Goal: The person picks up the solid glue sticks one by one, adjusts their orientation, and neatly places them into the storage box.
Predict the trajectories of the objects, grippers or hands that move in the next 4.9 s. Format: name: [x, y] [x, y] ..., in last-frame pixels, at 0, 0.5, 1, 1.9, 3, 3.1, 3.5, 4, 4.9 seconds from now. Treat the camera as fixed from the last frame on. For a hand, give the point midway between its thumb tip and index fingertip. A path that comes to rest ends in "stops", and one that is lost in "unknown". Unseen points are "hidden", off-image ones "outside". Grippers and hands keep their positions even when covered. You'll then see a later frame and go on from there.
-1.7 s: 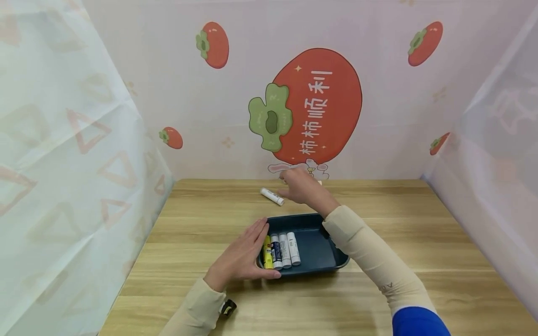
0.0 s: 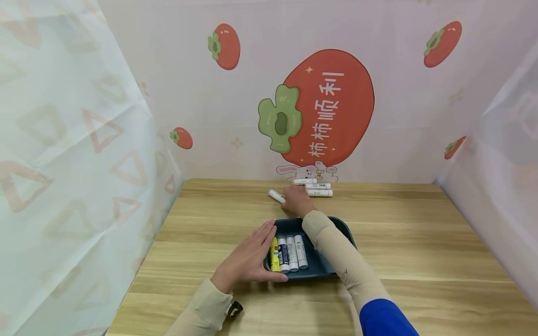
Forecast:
white glue stick: [280, 198] [281, 198] [287, 194] [297, 186] [311, 205] [312, 209] [313, 226] [316, 244] [311, 250]
right hand: [280, 204] [282, 203] [287, 198] [298, 192] [314, 216] [315, 221] [316, 238] [318, 255] [309, 267]

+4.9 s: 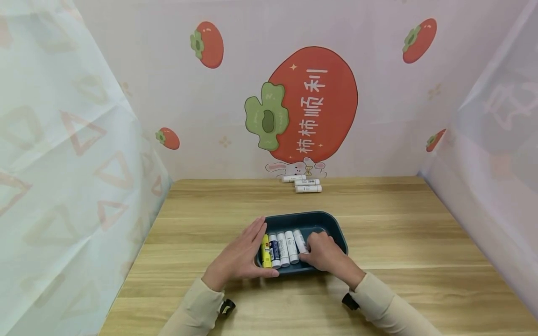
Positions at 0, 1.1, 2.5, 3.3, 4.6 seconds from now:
right hand: [300, 261] [305, 244] [312, 191] [314, 193] [318, 200]

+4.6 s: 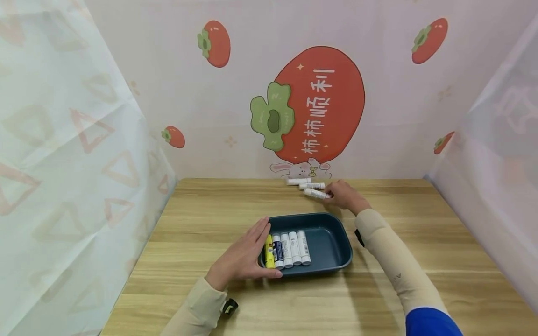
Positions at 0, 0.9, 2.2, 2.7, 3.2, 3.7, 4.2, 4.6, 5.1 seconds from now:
white glue stick: [316, 194] [335, 184] [328, 224] [322, 239] [317, 245] [314, 246] [311, 251] stops
right hand: [322, 202] [339, 194] [331, 235] [322, 252] [315, 257] [311, 261] [327, 229] [341, 213] [339, 215]

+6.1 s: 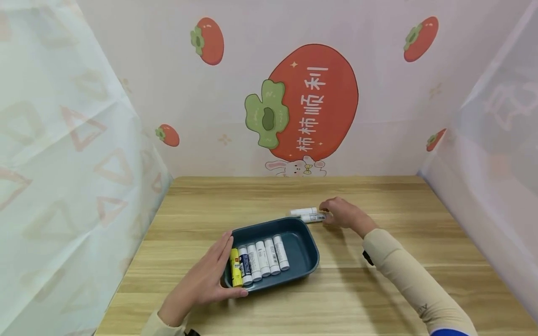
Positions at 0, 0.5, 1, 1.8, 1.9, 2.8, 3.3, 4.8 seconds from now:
dark teal storage box: [272, 255] [259, 247] [249, 236] [248, 225] stops
white glue stick: [313, 217] [313, 218] [314, 218] [315, 220] [316, 220] [310, 201] [283, 195] [264, 219]
left hand: [235, 264] [225, 258] [216, 248] [217, 236] [217, 236] unknown
right hand: [318, 219] [318, 220] [319, 223] [320, 226] [322, 226] [313, 208] [283, 204] [263, 227]

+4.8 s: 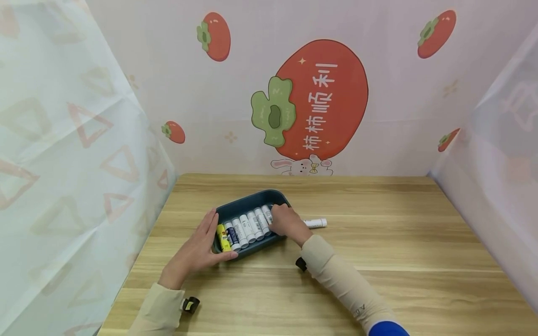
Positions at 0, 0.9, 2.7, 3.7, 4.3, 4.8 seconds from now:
white glue stick: [314, 223] [314, 223] [312, 226] [307, 193] [291, 182] [279, 199]
right hand: [268, 226] [284, 209] [313, 229] [308, 200] [286, 192] [276, 208]

